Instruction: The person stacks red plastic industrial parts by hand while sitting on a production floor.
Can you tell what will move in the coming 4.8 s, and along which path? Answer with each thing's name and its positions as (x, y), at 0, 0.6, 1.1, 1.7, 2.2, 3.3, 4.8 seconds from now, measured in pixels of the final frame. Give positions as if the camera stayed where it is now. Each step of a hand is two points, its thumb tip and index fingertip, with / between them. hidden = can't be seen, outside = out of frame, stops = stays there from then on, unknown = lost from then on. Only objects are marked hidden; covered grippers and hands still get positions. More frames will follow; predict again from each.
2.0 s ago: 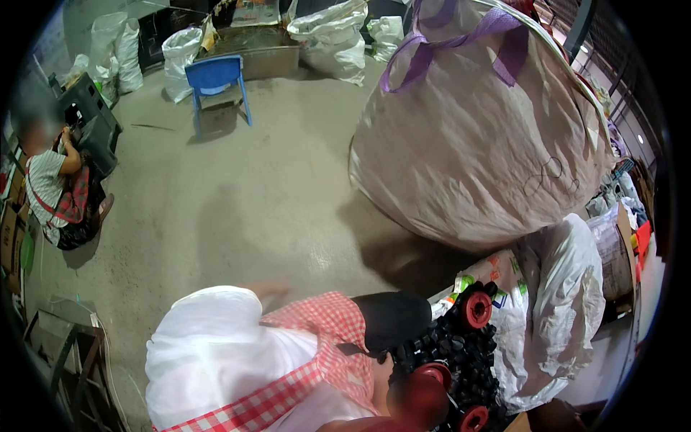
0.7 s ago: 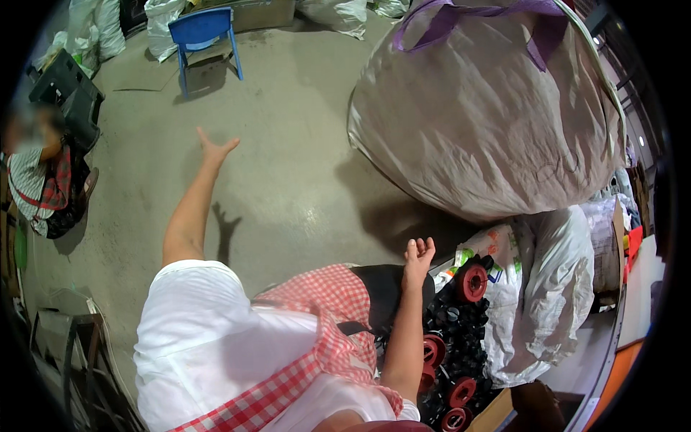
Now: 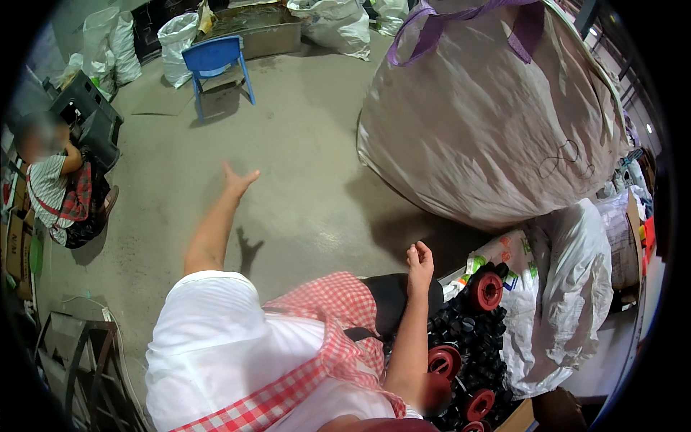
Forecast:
left hand: (258, 174)/(224, 162) (233, 198)/(200, 205) (217, 203)/(186, 212) (251, 214)/(249, 220) (371, 280)/(366, 278) (375, 286)/(372, 274) (403, 321)/(415, 283)
right hand: (412, 247)/(416, 242) (409, 246)/(412, 241) (408, 246)/(411, 242) (407, 246)/(409, 242) (410, 247)/(413, 242) (409, 249)/(413, 243) (468, 285)/(477, 285)

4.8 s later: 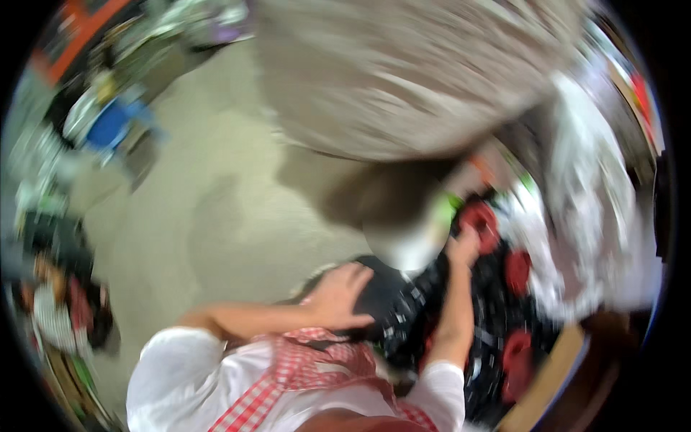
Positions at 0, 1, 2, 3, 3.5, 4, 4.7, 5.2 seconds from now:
red plastic ring part: (448, 327) (448, 327) (454, 323) (429, 350) (418, 330) (427, 325) (417, 326) (411, 321)
red plastic ring part: (445, 361) (445, 361) (445, 361) (445, 361) (445, 361) (436, 346) (440, 353) (437, 344)
left hand: (368, 317)/(367, 270) (366, 310)/(365, 262) (363, 308)/(366, 263) (419, 318)/(423, 300) (411, 324)/(432, 300) (422, 307)/(436, 294) (420, 313)/(431, 303) (421, 316)/(428, 308)
right hand: (452, 231)/(464, 226) (387, 305)/(401, 295) (429, 309)/(465, 313) (444, 400)/(451, 398) (451, 425)/(459, 422) (424, 344)/(438, 356) outside (451, 337)/(448, 334)

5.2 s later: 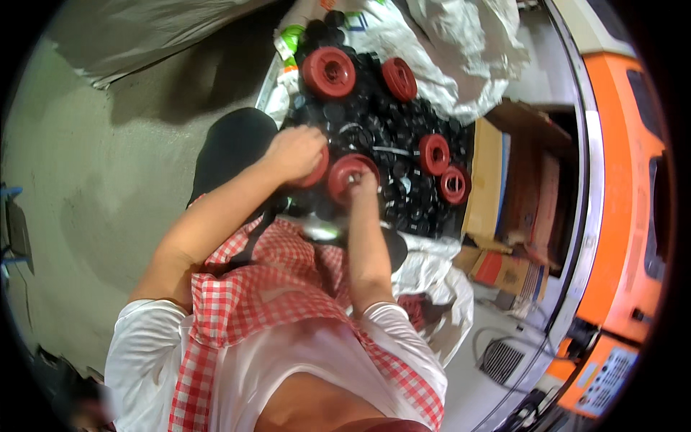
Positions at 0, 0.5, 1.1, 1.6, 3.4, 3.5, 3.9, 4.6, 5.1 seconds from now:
red plastic ring part: (307, 163) (301, 165) (318, 180) (318, 180) hidden hidden hidden hidden hidden
red plastic ring part: (353, 178) (368, 165) (353, 208) (311, 154) (313, 156) (312, 155) (313, 157) (333, 178) (333, 178)
red plastic ring part: (434, 154) (434, 154) (434, 154) (434, 154) (396, 193) (396, 193) (394, 194) (343, 203) (339, 273)
left hand: (317, 155)/(319, 144) (330, 152)/(328, 131) (328, 188)/(336, 173) (301, 158)/(280, 131) (316, 165)/(313, 143) (316, 165)/(313, 143) (311, 166)/(308, 147) (327, 175)/(336, 163) (330, 243)/(349, 224)
right hand: (363, 166)/(359, 165) (378, 159)/(369, 150) (403, 220)/(385, 194) (423, 316)/(439, 311) (368, 185)/(402, 176) (370, 184)/(404, 179) (378, 181)/(405, 185) (402, 225)/(368, 190) (382, 283)/(368, 270)

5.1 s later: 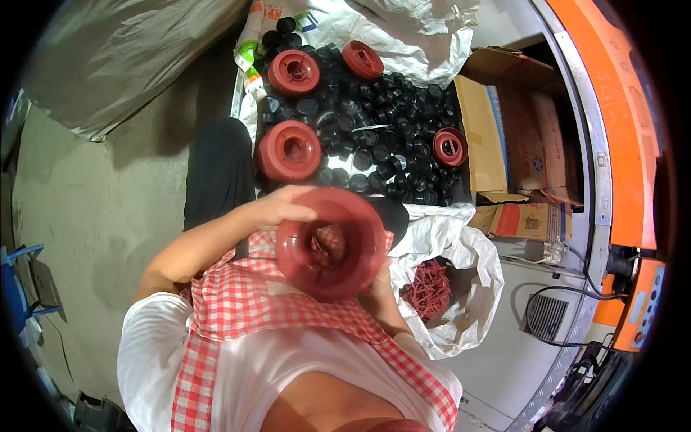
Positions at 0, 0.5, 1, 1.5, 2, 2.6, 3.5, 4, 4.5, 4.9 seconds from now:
red plastic ring part: (330, 243) (291, 143) (293, 143) (297, 140) (277, 133) (277, 133) (277, 133) hidden hidden hidden
red plastic ring part: (449, 147) (449, 147) (449, 145) (423, 138) (344, 163) (320, 163) (290, 134) (297, 140) (293, 142) (288, 144)
red plastic ring part: (294, 72) (294, 72) (294, 72) (294, 72) (294, 72) (294, 72) (292, 72) (350, 104) (315, 149) (315, 200)
thin red plastic sprue: hidden hidden hidden hidden hidden hidden hidden (373, 98) (310, 139) (297, 191)
left hand: (311, 213)/(331, 195) (280, 139)/(269, 118) (279, 131)/(277, 108) (290, 129)/(292, 109) (324, 141)/(327, 125) (291, 150)/(289, 146) (301, 122)/(299, 100) (298, 116)/(294, 100) (282, 141)/(289, 122) (282, 190)/(292, 170)
right hand: (378, 246)/(364, 238) (435, 278)/(454, 259) (424, 163)/(434, 156) (423, 148)/(432, 140) (413, 170)/(378, 143) (409, 222)/(409, 211) (296, 94)/(299, 75) (346, 125)/(359, 110) (373, 180)/(347, 135) (353, 241)/(334, 189)

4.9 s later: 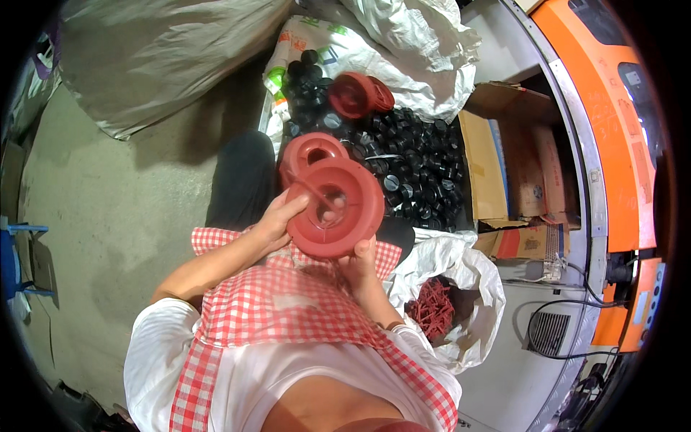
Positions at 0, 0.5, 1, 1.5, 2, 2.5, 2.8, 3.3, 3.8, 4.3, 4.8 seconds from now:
red plastic ring part: (335, 207) (332, 162) (313, 154) (312, 164) stops
thin red plastic sprue: (320, 198) (429, 257) hidden hidden hidden hidden hidden hidden hidden hidden hidden
black plastic cap: hidden hidden hidden hidden hidden hidden hidden (392, 163) (388, 162) (376, 162) hidden
left hand: (306, 196)/(314, 182) (310, 150)/(304, 138) (310, 159)/(309, 135) (275, 152)/(264, 130) (275, 150)/(266, 130) (274, 154)/(264, 131) (275, 152)/(265, 130) (276, 154)/(267, 130) (265, 134)/(252, 115) unknown
right hand: (369, 240)/(352, 199) (430, 266)/(443, 256) (392, 198)/(400, 182) (335, 197)/(345, 189) (355, 186)/(362, 184) (405, 154)/(402, 152) (399, 162)/(395, 160) (397, 153)/(393, 151) (391, 151)/(388, 150) (382, 152)/(377, 151) (392, 160)/(387, 160)

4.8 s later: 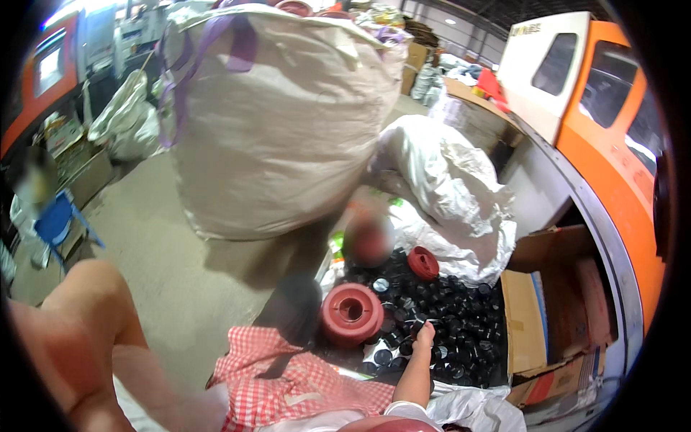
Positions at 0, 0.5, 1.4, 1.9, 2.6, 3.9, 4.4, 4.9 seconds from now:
red plastic ring part: (352, 311) (352, 311) (352, 311) (352, 311) (352, 311) (352, 311) (344, 309) (341, 332)
black plastic cap: hidden hidden hidden hidden hidden (369, 343) (368, 343) (352, 339)
right hand: (423, 319)/(418, 319) (429, 331)/(433, 333) (311, 274)/(308, 232) (219, 311)/(204, 242) (225, 292)/(217, 247) (364, 351)/(377, 339) (365, 353)/(374, 344) (366, 329)/(366, 320)

